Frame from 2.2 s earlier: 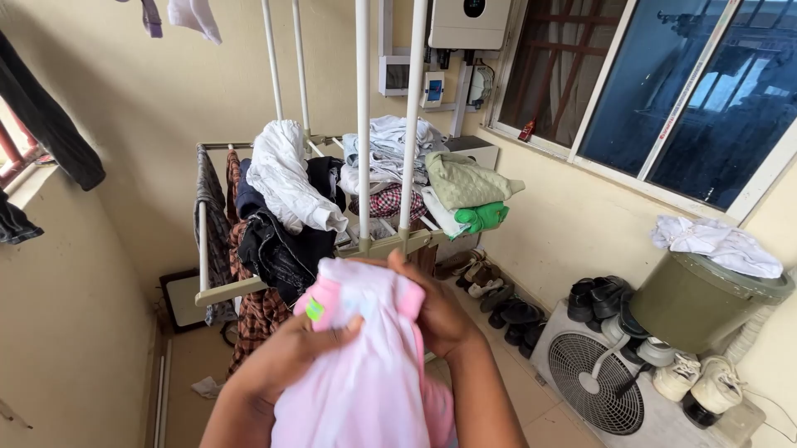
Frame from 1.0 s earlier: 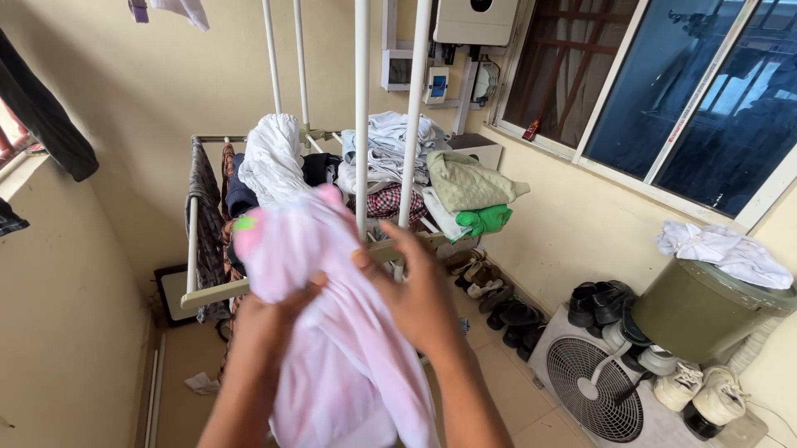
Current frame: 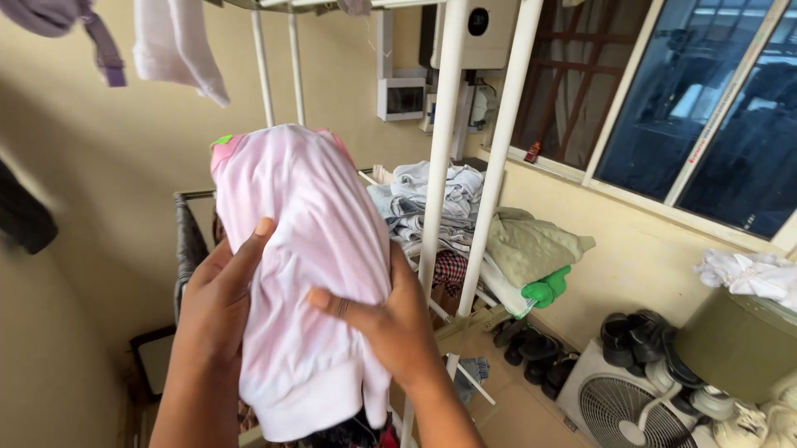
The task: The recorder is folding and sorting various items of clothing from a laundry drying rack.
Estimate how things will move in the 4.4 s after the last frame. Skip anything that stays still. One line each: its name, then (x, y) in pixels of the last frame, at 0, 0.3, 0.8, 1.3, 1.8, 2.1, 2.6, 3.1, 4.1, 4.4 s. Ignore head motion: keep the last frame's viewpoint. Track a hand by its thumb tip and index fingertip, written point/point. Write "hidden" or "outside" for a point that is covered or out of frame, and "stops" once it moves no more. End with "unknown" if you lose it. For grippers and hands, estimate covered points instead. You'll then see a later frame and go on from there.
pale pink and white garment: (305, 274) (296, 265) (285, 299) (294, 310) (287, 278) stops
bright pink garment with animal face: hidden hidden outside outside outside outside outside outside outside (396, 446)
left hand: (262, 227)/(281, 218) (310, 227)/(210, 176) (345, 250)/(323, 229) (351, 284)/(328, 226) (424, 372)/(411, 321) (484, 446)/(456, 406) outside outside outside outside
right hand: (311, 298)/(344, 239) (316, 247)/(362, 213) (328, 280)/(342, 256) (351, 320)/(359, 290) (441, 406)/(448, 376) outside/(472, 414) outside outside (469, 434)/(462, 429) (468, 443)/(459, 437)

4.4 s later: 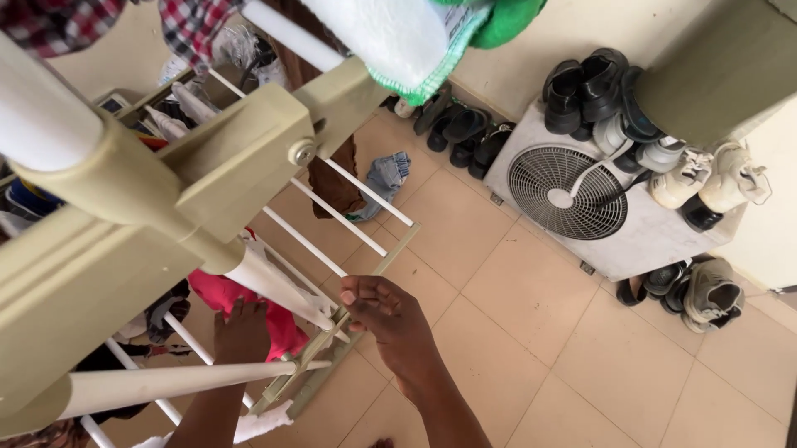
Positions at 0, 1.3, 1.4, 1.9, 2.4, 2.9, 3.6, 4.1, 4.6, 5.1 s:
bright pink garment with animal face: (255, 309) (192, 374) (190, 438) hidden hidden hidden hidden hidden hidden hidden
left hand: (258, 325)/(260, 302) (176, 374)/(157, 367) (158, 387)/(139, 363) outside/(190, 422) outside unknown
right hand: (350, 298)/(342, 284) (322, 401)/(326, 358) outside/(301, 364) outside/(388, 388) unknown

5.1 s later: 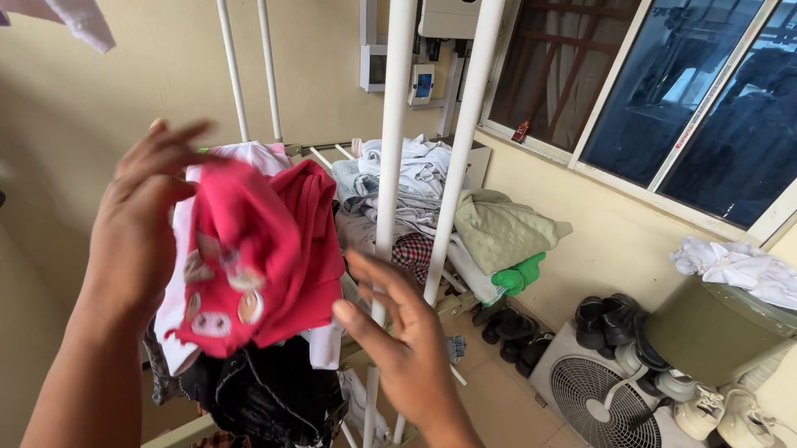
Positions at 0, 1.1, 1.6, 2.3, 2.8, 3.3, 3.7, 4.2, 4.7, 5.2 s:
bright pink garment with animal face: (259, 255) (252, 317) (254, 304) (283, 270) (276, 280) (283, 289) (295, 280) (283, 298) stops
white folding drying rack: (398, 311) (398, 311) (414, 328) (417, 320) (417, 325) (406, 344) stops
left hand: (181, 169)/(212, 151) (235, 281)/(249, 268) (195, 391)/(214, 407) (133, 355)/(151, 346) (166, 358)/(176, 357) (283, 222)/(243, 189) (309, 221)/(290, 205) (341, 283)/(334, 254) outside/(395, 432) outside/(423, 440)
right hand: (342, 307)/(350, 257) (269, 294)/(260, 261) (286, 275)/(277, 253) (308, 237)/(301, 222) (314, 251)/(311, 226) (313, 261)/(307, 238) (317, 267)/(316, 252) (386, 330)/(384, 330) (448, 424)/(442, 420) outside/(481, 437)

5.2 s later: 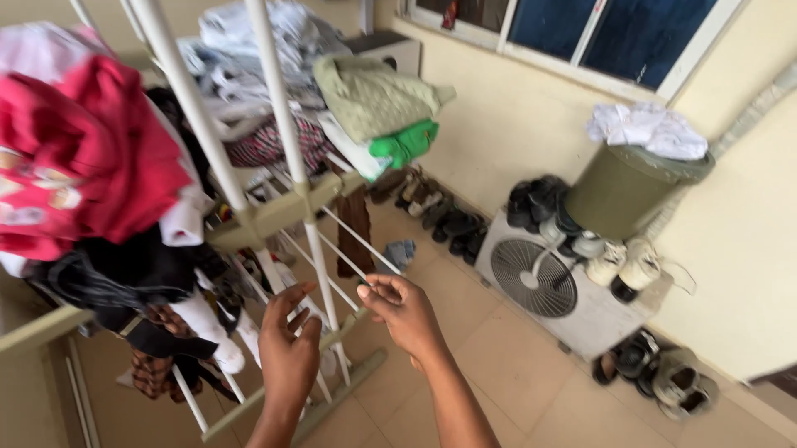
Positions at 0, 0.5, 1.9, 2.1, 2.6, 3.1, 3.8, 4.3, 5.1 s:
small white garment with stars: (313, 305) (313, 305) (308, 308) (316, 304) (316, 311) (328, 308) (375, 367) (372, 292) (366, 321)
left hand: (313, 318)/(308, 287) (329, 325)/(326, 315) (326, 322)/(327, 320) (327, 316)/(328, 316) (323, 312)/(321, 316) (316, 319)/(311, 322) (371, 351)/(382, 342) (325, 275)/(319, 261) (365, 263)/(350, 238)
right hand: (363, 290)/(370, 282) (387, 294)/(392, 293) (374, 292)/(379, 284) (371, 289)/(376, 282) (376, 291)/(378, 290) (376, 300)/(380, 299) (379, 352)/(369, 331) (408, 275)/(416, 272) (387, 267)/(371, 263)

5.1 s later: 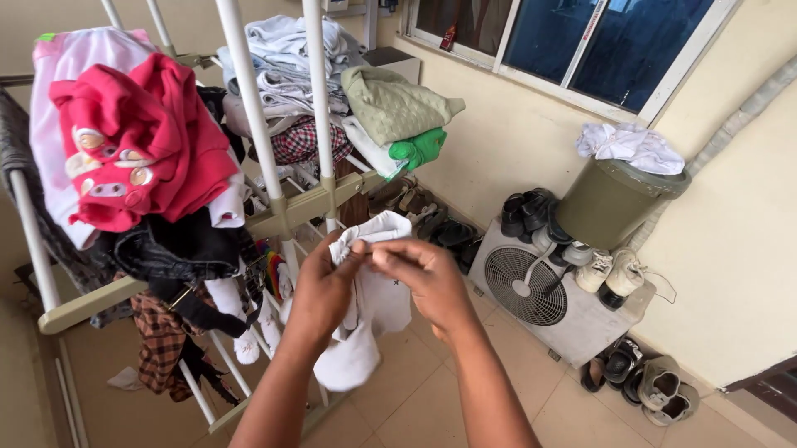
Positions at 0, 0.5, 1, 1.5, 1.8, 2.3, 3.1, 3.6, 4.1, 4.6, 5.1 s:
small white garment with stars: (364, 305) (379, 307) (396, 228) (381, 271) (364, 265) (277, 200) (110, 39) (177, 119) (181, 138) (160, 116) (148, 93)
left hand: (365, 248)/(350, 227) (329, 226)/(343, 219) (358, 239)/(365, 252) (361, 255)/(374, 255) (348, 258)/(358, 245) (263, 205)/(248, 179) (41, 16)/outside (119, 86)/(78, 0) (176, 102)/(176, 97) (168, 92)/(147, 45) (103, 109)/(83, 71)
right hand: (386, 251)/(371, 250) (395, 288)/(386, 273) (412, 221)/(397, 217) (401, 237)/(390, 226) (383, 243)/(395, 235) (300, 211)/(301, 195) (119, 0)/(138, 10) (163, 90)/(199, 107) (194, 115)/(181, 86) (181, 111)/(174, 75) (177, 126)/(168, 98)

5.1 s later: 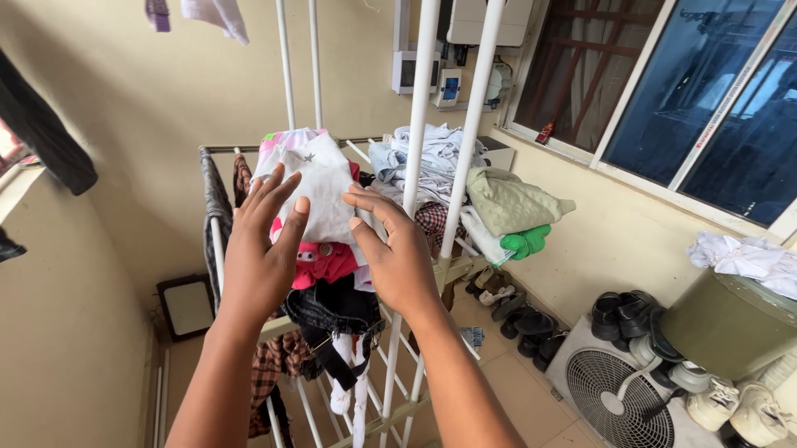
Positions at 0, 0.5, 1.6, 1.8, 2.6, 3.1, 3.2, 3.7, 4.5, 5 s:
orange plaid shirt: (276, 361) (276, 361) (276, 361) (276, 361) (276, 361) (301, 311) (311, 312) (322, 299) (312, 306) (318, 303)
left hand: (308, 206)/(297, 175) (243, 299)/(231, 273) (140, 368)/(134, 364) (155, 369)/(149, 363) (167, 379)/(162, 373) (210, 377)/(207, 372) (214, 378)/(212, 374) (235, 387)/(233, 382) stops
right hand: (353, 222)/(348, 198) (277, 309)/(279, 279) (167, 366)/(179, 353) (181, 377)/(192, 367) (196, 385)/(211, 368) (234, 385)/(245, 372) (246, 387)/(251, 376) (296, 365)/(330, 333) (276, 355)/(303, 338) (325, 391)/(359, 372)

